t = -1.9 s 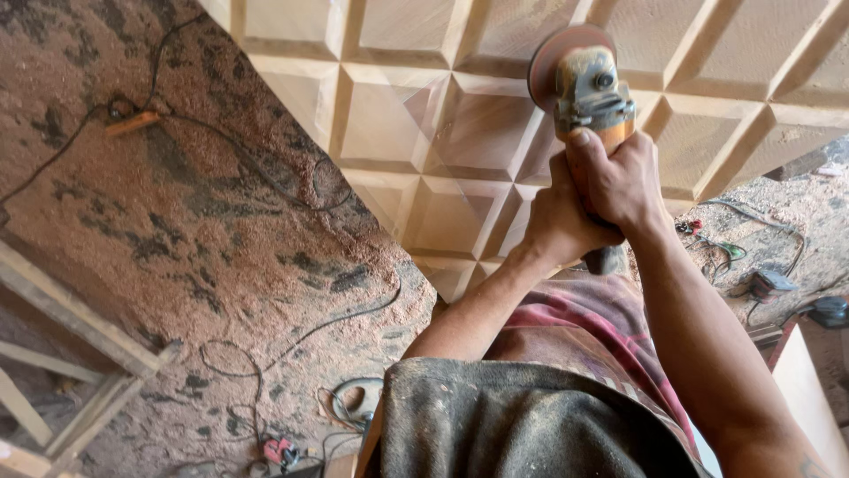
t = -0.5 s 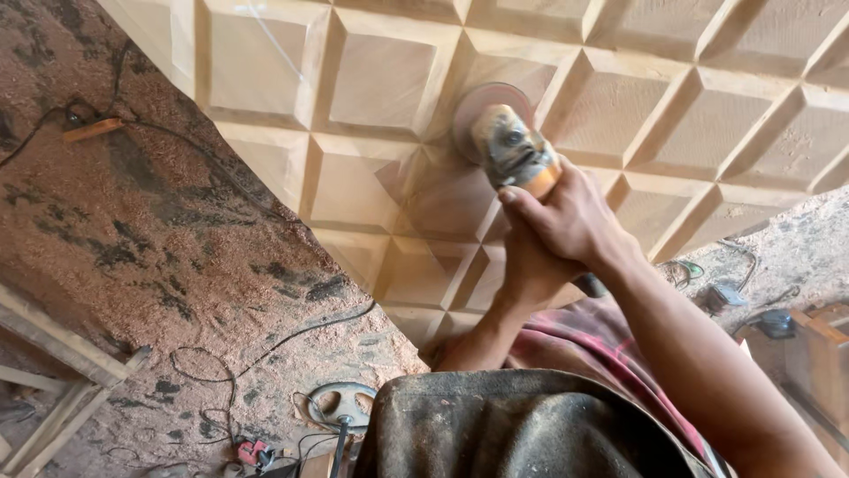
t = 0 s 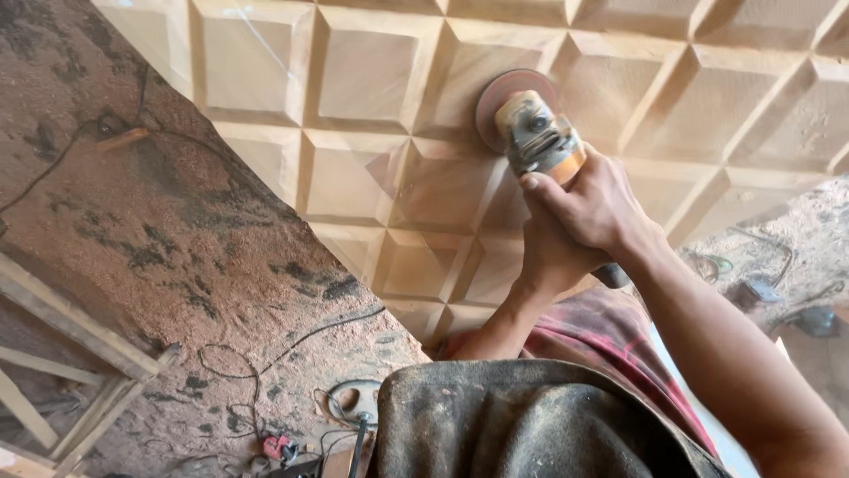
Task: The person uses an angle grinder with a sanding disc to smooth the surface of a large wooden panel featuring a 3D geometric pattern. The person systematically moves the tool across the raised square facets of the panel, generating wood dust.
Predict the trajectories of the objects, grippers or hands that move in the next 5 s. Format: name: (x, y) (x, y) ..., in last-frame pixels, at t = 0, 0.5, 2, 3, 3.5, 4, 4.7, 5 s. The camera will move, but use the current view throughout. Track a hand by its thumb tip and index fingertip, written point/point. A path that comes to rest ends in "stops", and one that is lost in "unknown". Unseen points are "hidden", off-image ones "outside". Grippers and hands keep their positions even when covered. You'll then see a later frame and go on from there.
orange angle grinder with sanding disc: (547, 149) (535, 147) (578, 103) (548, 89) (598, 132) (628, 98) (593, 112) (536, 79)
left hand: (632, 243)/(574, 176) (628, 238)/(577, 174) (650, 229)/(602, 151) (618, 212)/(572, 142) (675, 241)/(631, 165) (693, 221)/(657, 153) (679, 212)/(633, 151) (701, 214)/(669, 143)
right hand: (532, 178)/(544, 147) (521, 177)/(537, 139) (564, 131)/(575, 140) (530, 116)/(546, 114) (586, 156)/(596, 131) (605, 135)/(614, 119) (586, 147)/(603, 128) (512, 116)/(536, 140)

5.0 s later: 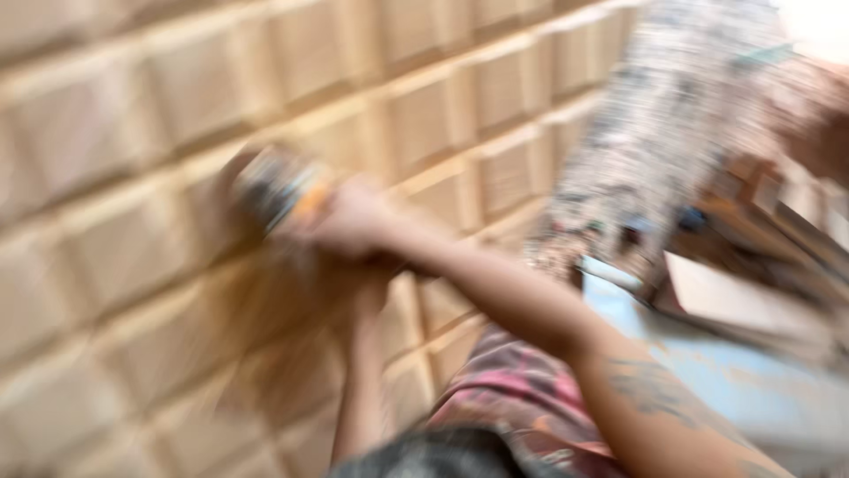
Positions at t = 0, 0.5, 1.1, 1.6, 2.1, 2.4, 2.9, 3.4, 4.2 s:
orange angle grinder with sanding disc: (292, 199) (255, 245) (355, 153) (327, 245) (327, 213) (307, 208) (368, 209) (362, 264) (371, 237)
left hand: (476, 214)/(426, 181) (461, 221)/(405, 184) (439, 213)/(373, 188) (420, 254)/(351, 246) (414, 238)/(359, 230) (419, 243)/(358, 228) (454, 242)/(398, 216) (452, 271)/(406, 257) (461, 249)/(412, 233)
right hand: (285, 235)/(332, 234) (247, 296)/(283, 269) (347, 175)/(368, 193) (321, 270)/(326, 250) (310, 243)/(331, 234) (299, 236)/(320, 230) (357, 229)/(368, 218) (364, 287)/(366, 248) (370, 258)/(373, 234)

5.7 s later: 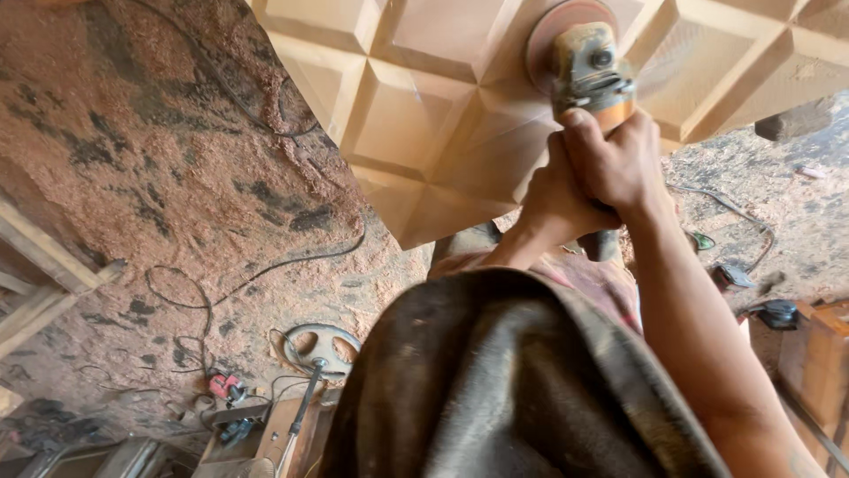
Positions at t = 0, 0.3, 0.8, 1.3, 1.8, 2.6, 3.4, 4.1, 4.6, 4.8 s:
orange angle grinder with sanding disc: (593, 97) (635, 57) (589, 177) (599, 138) (674, 119) (637, 127) (585, 140) (600, 159) (549, 185) (608, 147)
left hand: (635, 213)/(590, 138) (643, 198)/(615, 138) (652, 286)/(599, 211) (639, 237)/(593, 170) (663, 242)/(637, 199) (655, 232)/(634, 187) (630, 238)/(605, 181) (641, 256)/(615, 184) (621, 281)/(591, 213) (655, 245)/(632, 175)
right hand: (579, 113)/(580, 121) (621, 78)/(610, 122) (578, 212)/(580, 198) (570, 157)/(579, 150) (665, 131)/(650, 151) (618, 142)/(614, 147) (573, 162)/(584, 148) (588, 179)/(596, 164) (535, 214)/(563, 168) (594, 169)/(604, 153)

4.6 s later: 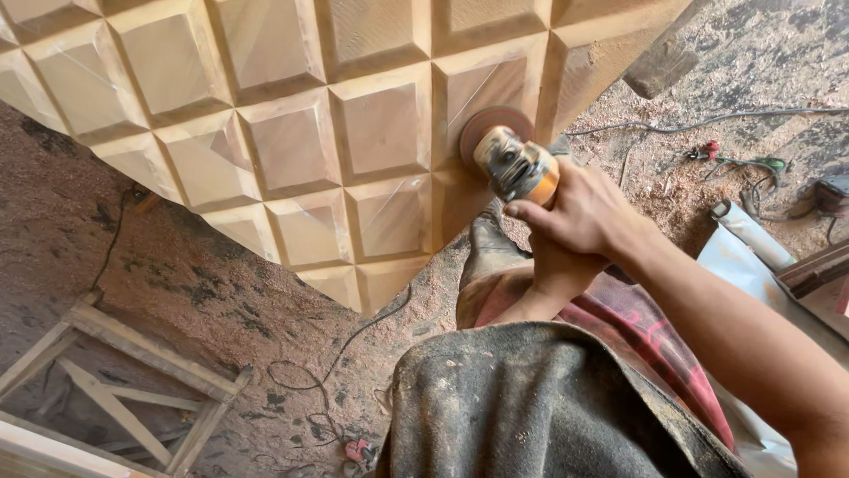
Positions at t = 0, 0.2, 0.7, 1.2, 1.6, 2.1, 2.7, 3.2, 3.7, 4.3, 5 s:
orange angle grinder with sanding disc: (524, 173) (572, 113) (551, 109) (520, 137) (606, 73) (602, 57) (582, 79) (592, 75) (558, 112) (507, 116) (487, 111)
left hand: (637, 248)/(581, 185) (664, 198)/(613, 132) (649, 192)/(596, 133) (629, 203)/(572, 151) (686, 188)/(635, 123) (691, 167)/(622, 103) (666, 185)/(602, 121) (653, 195)/(590, 127) (619, 185)/(578, 143) (575, 210)/(510, 149) (553, 199)/(495, 140)
right hand: (513, 207)/(535, 150) (558, 143)/(573, 120) (537, 142)/(554, 128) (509, 170)/(527, 144) (581, 113)/(584, 106) (570, 93)/(586, 83) (557, 109)/(566, 101) (565, 108)/(572, 116) (526, 145)/(532, 126) (486, 152)/(506, 142) (456, 136)/(469, 140)

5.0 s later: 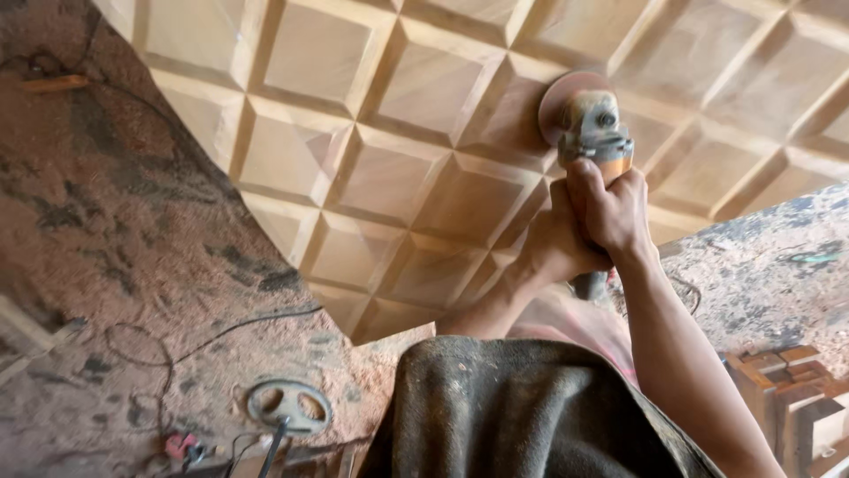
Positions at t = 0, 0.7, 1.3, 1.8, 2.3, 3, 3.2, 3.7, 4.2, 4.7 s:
orange angle grinder with sanding disc: (597, 151) (570, 193) (583, 183) (570, 197) (571, 190) (604, 151) (557, 184) (562, 179) (635, 115) (611, 117)
left hand: (619, 245)/(575, 179) (631, 279)/(595, 225) (649, 272)/(620, 222) (654, 268)/(617, 221) (658, 254)/(623, 212) (643, 259)/(602, 198) (631, 255)/(595, 207) (636, 264)/(609, 212) (656, 227)/(602, 155) (659, 228)/(607, 155)
right hand: (573, 160)/(564, 169) (565, 219)/(570, 192) (579, 209)/(585, 188) (567, 222)/(583, 189) (567, 217)/(579, 171) (598, 174)/(602, 153) (554, 207)/(574, 166) (555, 207)/(562, 183) (620, 138)/(609, 144) (593, 134)/(600, 136)

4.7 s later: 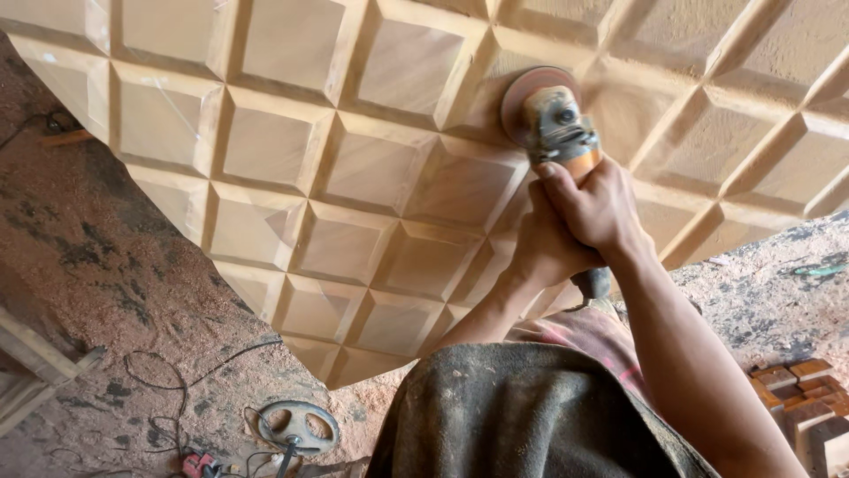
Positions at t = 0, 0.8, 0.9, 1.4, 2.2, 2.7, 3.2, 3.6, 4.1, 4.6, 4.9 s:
orange angle grinder with sanding disc: (564, 147) (585, 132) (604, 131) (607, 134) (563, 176) (558, 172) (566, 153) (606, 162) (570, 160) (681, 189) (588, 166)
left hand: (616, 249)/(566, 182) (618, 241)/(565, 175) (618, 241)/(569, 172) (618, 254)/(577, 180) (612, 264)/(556, 203) (613, 268)/(558, 203) (609, 247)/(565, 186) (628, 256)/(602, 199) (621, 260)/(599, 200) (677, 288)/(649, 237) (643, 263)/(614, 215)
right hand: (545, 165)/(556, 165) (570, 145)/(568, 177) (592, 140)/(581, 182) (594, 145)/(580, 182) (550, 198)/(552, 186) (545, 198)/(551, 182) (551, 177)/(553, 167) (590, 178)/(586, 181) (558, 183)/(566, 169) (672, 208)/(657, 221) (578, 190)/(585, 182)

